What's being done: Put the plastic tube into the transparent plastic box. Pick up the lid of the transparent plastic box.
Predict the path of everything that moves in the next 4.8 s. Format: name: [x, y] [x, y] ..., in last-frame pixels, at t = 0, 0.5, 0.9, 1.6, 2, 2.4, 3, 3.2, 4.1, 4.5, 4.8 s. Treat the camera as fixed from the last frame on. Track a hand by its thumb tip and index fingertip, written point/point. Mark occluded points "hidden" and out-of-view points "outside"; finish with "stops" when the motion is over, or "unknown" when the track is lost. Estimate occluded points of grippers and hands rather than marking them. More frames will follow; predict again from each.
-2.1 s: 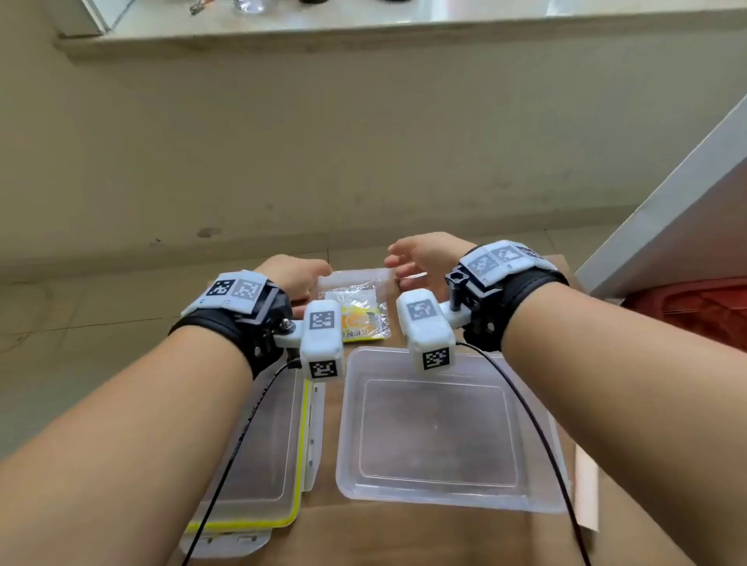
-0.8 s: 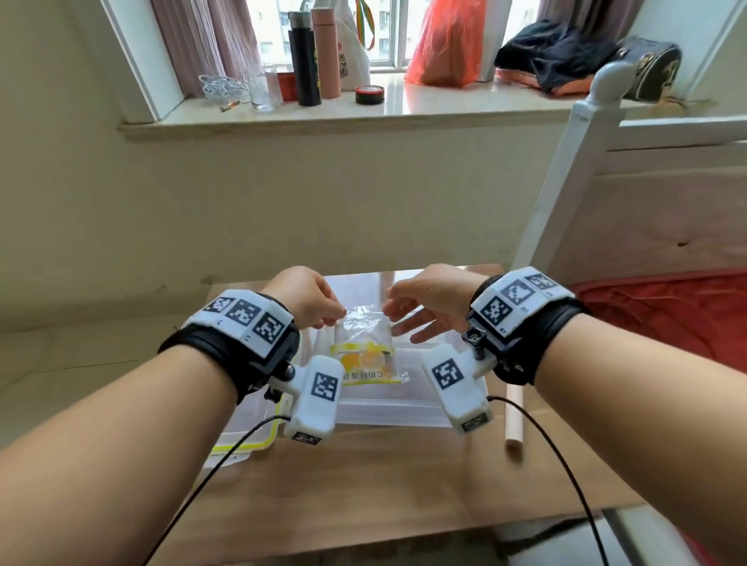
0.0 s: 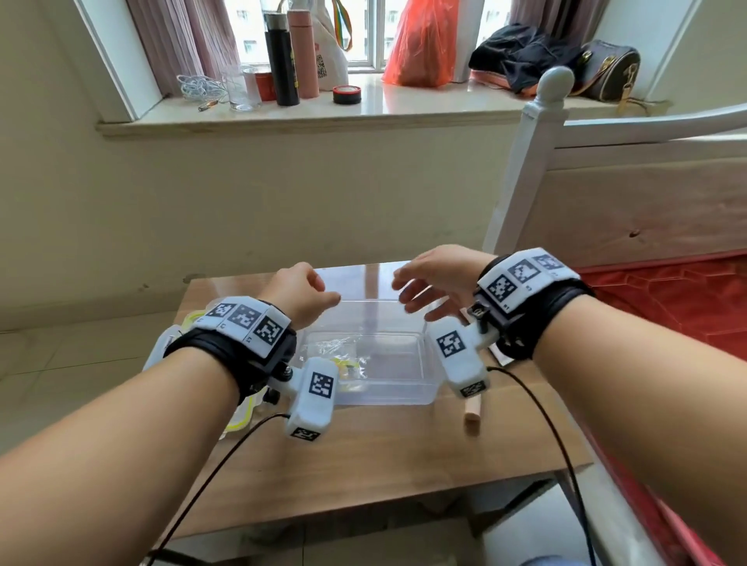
white plastic tube: [501, 354] [501, 354] [484, 321] [422, 286] [380, 309] [370, 326] [365, 337] [361, 347] stops
small pale pink stick: [473, 407] [473, 407] [473, 407] [473, 407] hidden hidden hidden hidden hidden hidden [422, 313]
left hand: [338, 293]/[322, 292] [441, 287]/[438, 292] [448, 299]/[441, 301] [385, 259]/[377, 266] [343, 279]/[344, 285] [330, 286]/[328, 285] [297, 323]/[304, 304] [297, 315]/[303, 306] [294, 311]/[299, 317] [292, 312]/[295, 313] [292, 312]/[294, 312]
right hand: [396, 278]/[394, 289] [476, 319]/[493, 318] [469, 342]/[486, 332] [427, 305]/[418, 279] [395, 328]/[396, 301] [393, 340]/[392, 315] [393, 332]/[389, 322] [404, 304]/[394, 305] [461, 439]/[454, 373] [449, 361]/[471, 345] [389, 326]/[415, 303]

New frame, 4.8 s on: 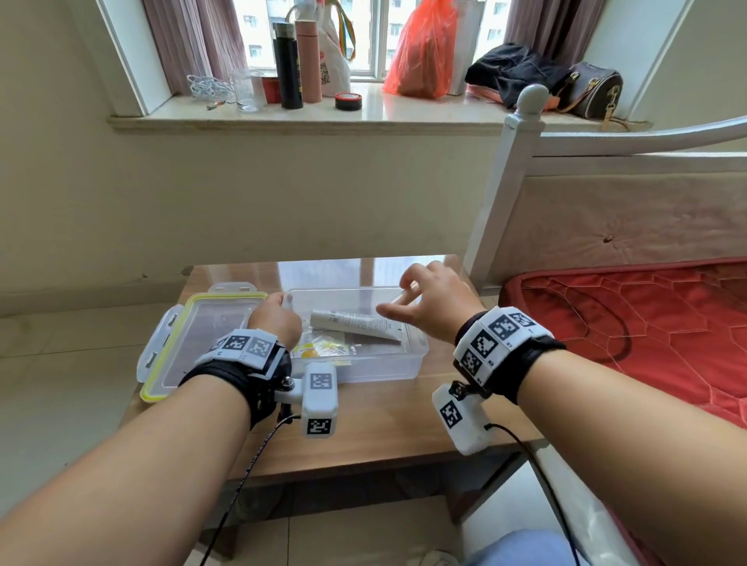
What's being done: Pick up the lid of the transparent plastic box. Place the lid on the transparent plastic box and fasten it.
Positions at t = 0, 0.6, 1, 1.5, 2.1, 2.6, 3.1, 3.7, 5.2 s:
small pale pink stick: [407, 298] [375, 336] hidden hidden hidden hidden hidden hidden hidden
clear lid with yellow rim: [203, 331] [203, 331] [203, 331] [203, 331] [172, 350] [160, 346] [165, 279] [284, 232] [324, 261]
left hand: [289, 294]/[291, 297] [285, 310]/[289, 296] [291, 311]/[291, 295] [227, 282]/[226, 275] [162, 323]/[160, 332] [159, 322]/[148, 331] [162, 293]/[142, 261] [266, 249]/[280, 222] [259, 276]/[256, 276]
right hand: [377, 307]/[402, 290] [348, 344]/[381, 323] [344, 301]/[371, 325] [274, 272]/[273, 287] [186, 283]/[229, 299] [179, 280]/[229, 302] [215, 238]/[250, 244] [318, 195]/[306, 233] [431, 207]/[410, 229]

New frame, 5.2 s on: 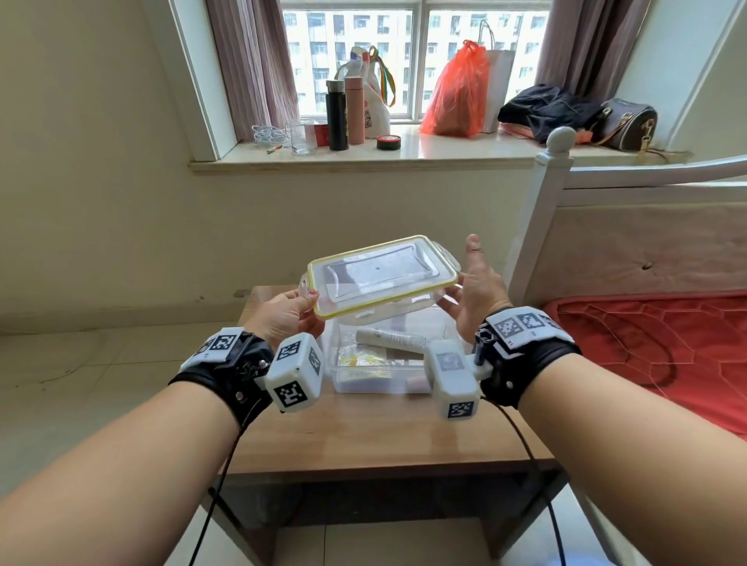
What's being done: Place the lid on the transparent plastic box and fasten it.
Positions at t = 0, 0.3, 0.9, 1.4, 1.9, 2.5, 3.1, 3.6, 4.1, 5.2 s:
clear lid with yellow rim: [381, 277] [386, 294] [392, 329] stops
left hand: [318, 292]/[316, 293] [326, 305]/[321, 306] [333, 330]/[330, 336] [336, 331]/[331, 336] [337, 330]/[329, 337] [339, 333]/[334, 340] [336, 329]/[330, 320] [344, 333]/[335, 327] [341, 330]/[337, 328] [400, 380]/[385, 324]
right hand: [469, 235]/[449, 254] [450, 276]/[452, 282] [448, 317]/[461, 321] [449, 323]/[461, 327] [448, 319]/[459, 321] [446, 324]/[452, 329] [450, 327]/[466, 327] [449, 325]/[465, 329] [449, 325]/[459, 333] [448, 323]/[458, 332]

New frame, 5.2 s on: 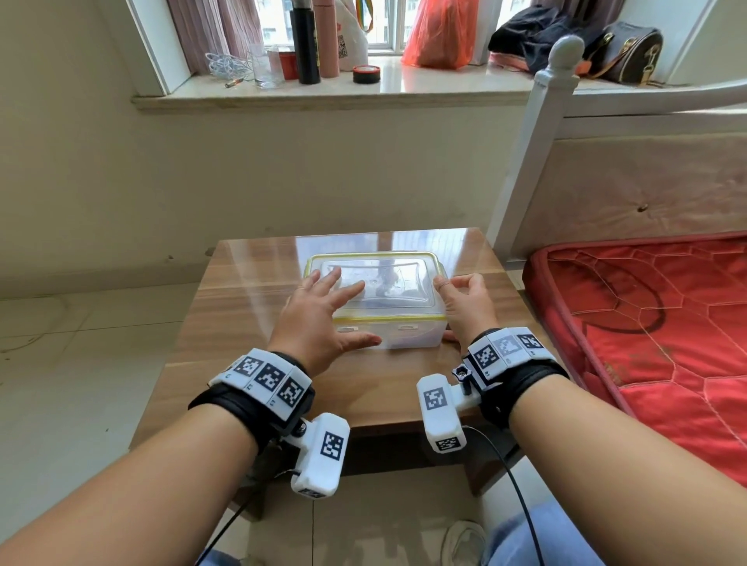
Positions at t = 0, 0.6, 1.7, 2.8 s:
clear lid with yellow rim: [376, 286] [374, 287] [373, 287] [263, 235]
transparent plastic box: [381, 322] [381, 322] [377, 323] [276, 271]
left hand: [380, 337]/[363, 278] [380, 333]/[363, 282] [357, 338]/[316, 278] [246, 272]/[215, 233]
right hand: [433, 274]/[443, 284] [436, 279]/[438, 289] [433, 292]/[423, 297] [310, 243]/[310, 247]

